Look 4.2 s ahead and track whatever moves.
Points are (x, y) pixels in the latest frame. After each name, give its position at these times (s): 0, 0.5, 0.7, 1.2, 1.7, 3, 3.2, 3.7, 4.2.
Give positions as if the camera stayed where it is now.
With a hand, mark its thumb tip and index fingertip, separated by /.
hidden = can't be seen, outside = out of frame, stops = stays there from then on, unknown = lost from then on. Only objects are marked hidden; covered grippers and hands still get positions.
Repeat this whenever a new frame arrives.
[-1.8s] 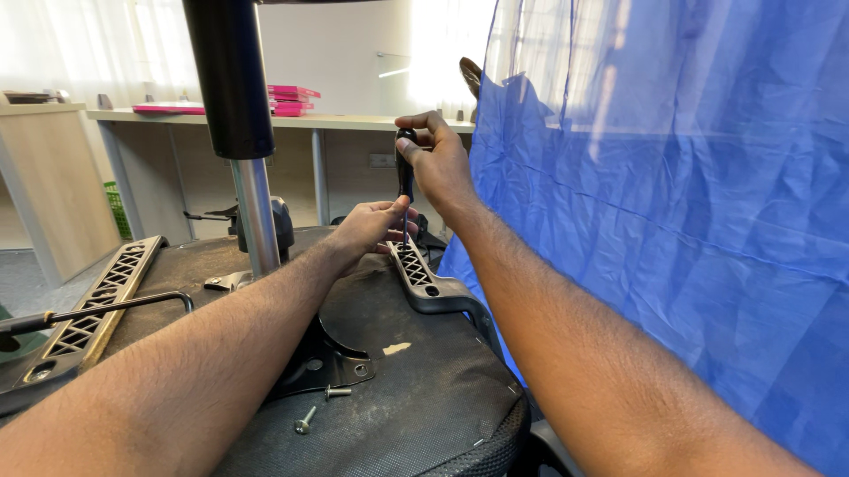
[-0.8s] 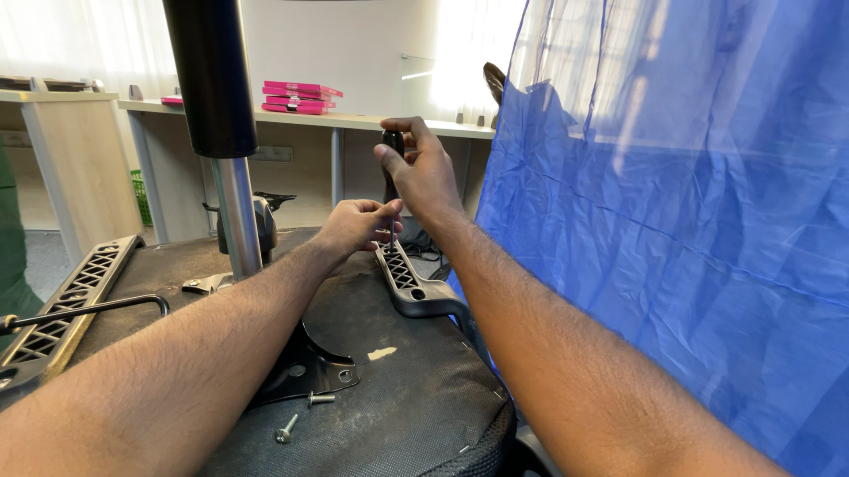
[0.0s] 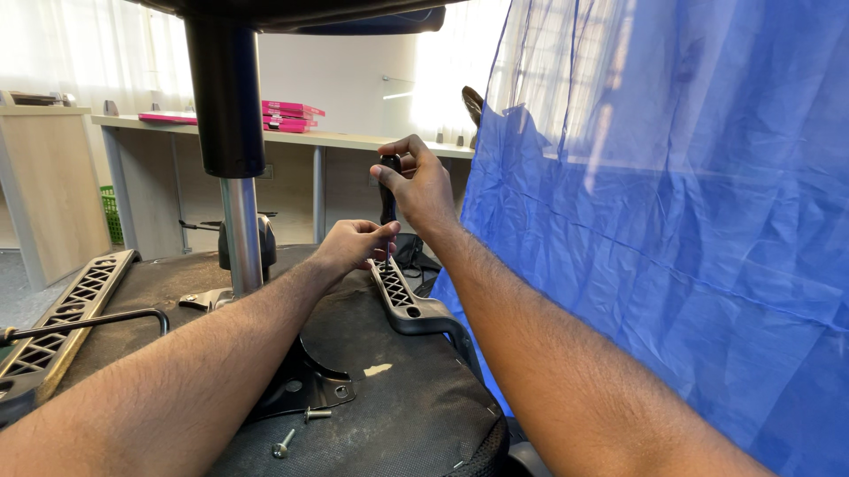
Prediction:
left hand: (396, 225)/(388, 241) (386, 220)/(388, 242) (395, 223)/(387, 240) (389, 216)/(388, 240) (380, 210)/(385, 236) (383, 218)/(386, 242) (386, 220)/(385, 242) (374, 213)/(388, 236) (392, 223)/(385, 246)

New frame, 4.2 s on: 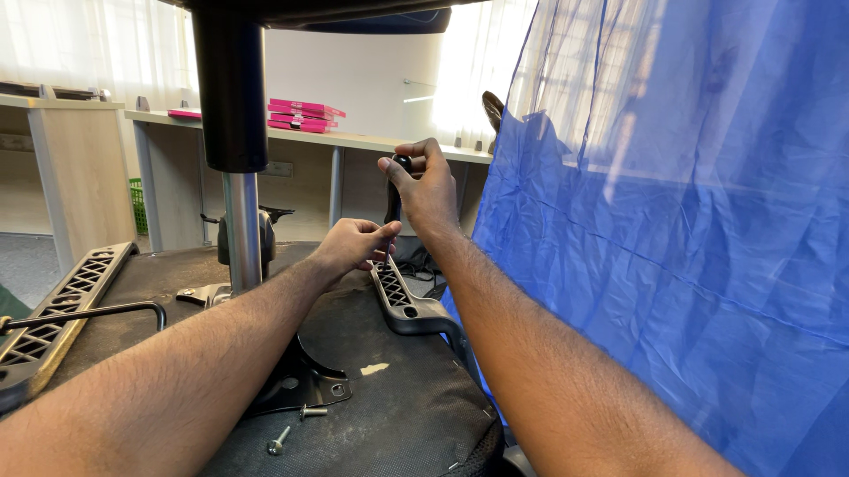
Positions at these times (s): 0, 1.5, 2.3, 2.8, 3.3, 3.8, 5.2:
right hand: (385, 163)/(401, 156) (392, 160)/(402, 162) (397, 158)/(403, 157) (382, 166)/(390, 160) (388, 169)/(394, 153) (379, 171)/(387, 153) (371, 172)/(378, 155)

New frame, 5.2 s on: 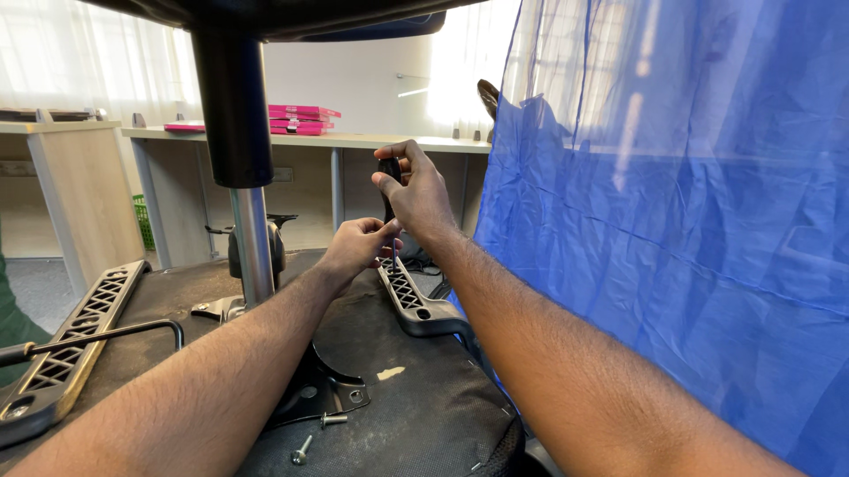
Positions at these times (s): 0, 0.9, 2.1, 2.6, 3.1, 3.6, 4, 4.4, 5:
right hand: (375, 176)/(381, 158) (382, 174)/(395, 159) (388, 171)/(405, 156) (389, 170)/(396, 158) (382, 176)/(397, 160) (379, 173)/(390, 159) (381, 171)/(393, 155) (394, 169)/(396, 152) (391, 164)/(400, 153)

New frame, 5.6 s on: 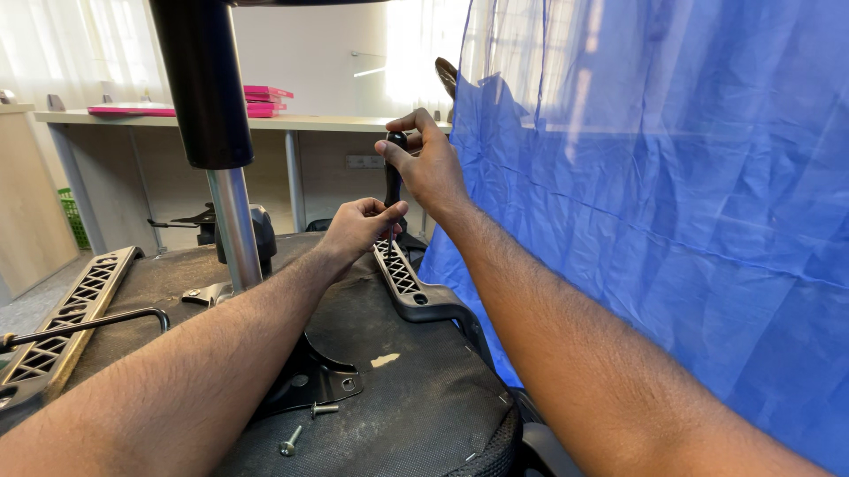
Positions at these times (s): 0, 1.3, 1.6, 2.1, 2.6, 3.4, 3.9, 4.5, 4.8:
left hand: (402, 205)/(395, 222) (396, 213)/(397, 232) (395, 215)/(392, 231) (399, 215)/(390, 230) (387, 207)/(394, 227) (382, 208)/(387, 229) (380, 204)/(387, 224) (400, 215)/(390, 232) (388, 202)/(397, 229)

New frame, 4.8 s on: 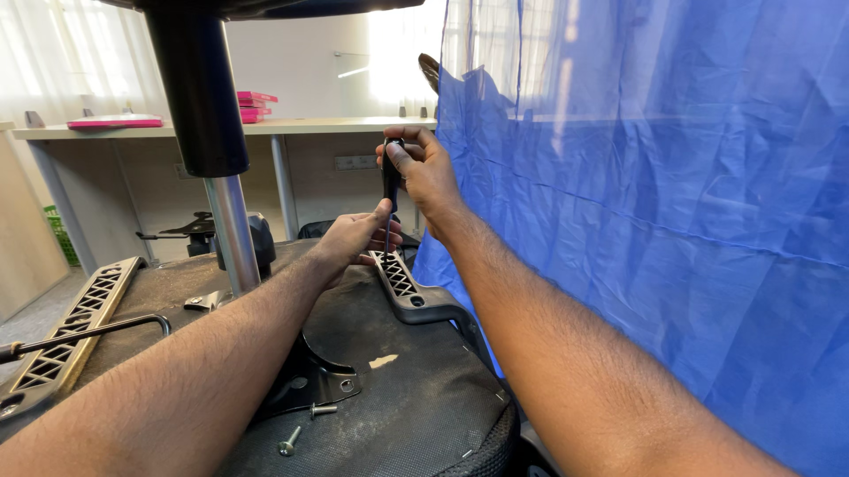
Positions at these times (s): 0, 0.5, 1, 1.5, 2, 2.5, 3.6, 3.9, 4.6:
black-handled screwdriver: (390, 193) (386, 196) (387, 195) (384, 195) (371, 202) (381, 193) (386, 192) stops
right hand: (390, 146)/(387, 133) (370, 155)/(377, 140) (372, 151)/(380, 141) (378, 150)/(372, 139) (347, 163)/(348, 149) (373, 151)/(378, 135) (369, 158)/(392, 135) (384, 151)/(385, 132) (387, 148)/(390, 137)

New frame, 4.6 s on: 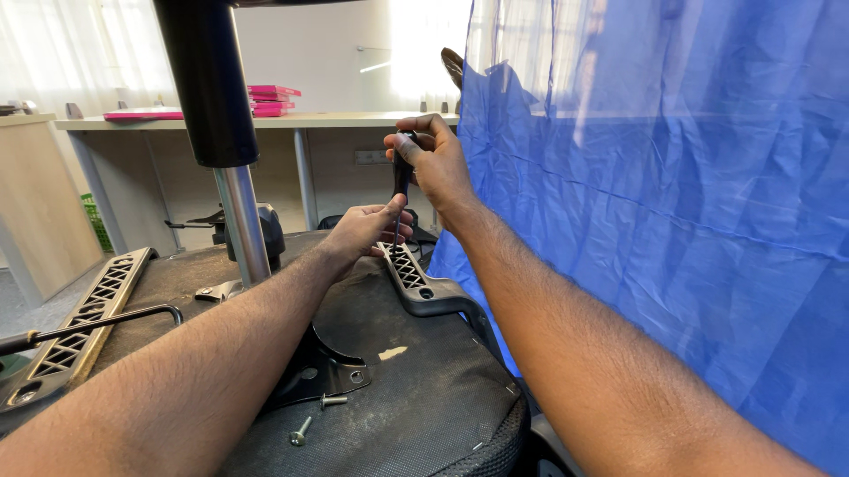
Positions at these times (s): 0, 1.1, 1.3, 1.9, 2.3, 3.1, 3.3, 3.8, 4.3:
left hand: (400, 197)/(407, 223) (399, 198)/(406, 224) (403, 200)/(404, 226) (392, 204)/(390, 225) (387, 199)/(393, 224) (394, 200)/(399, 225) stops
right hand: (399, 140)/(402, 129) (391, 142)/(409, 130) (397, 147)/(413, 134) (382, 148)/(402, 131) (401, 142)/(397, 125) (400, 144)/(393, 126) (392, 144)/(394, 123) (388, 144)/(386, 129) (372, 147)/(382, 134)

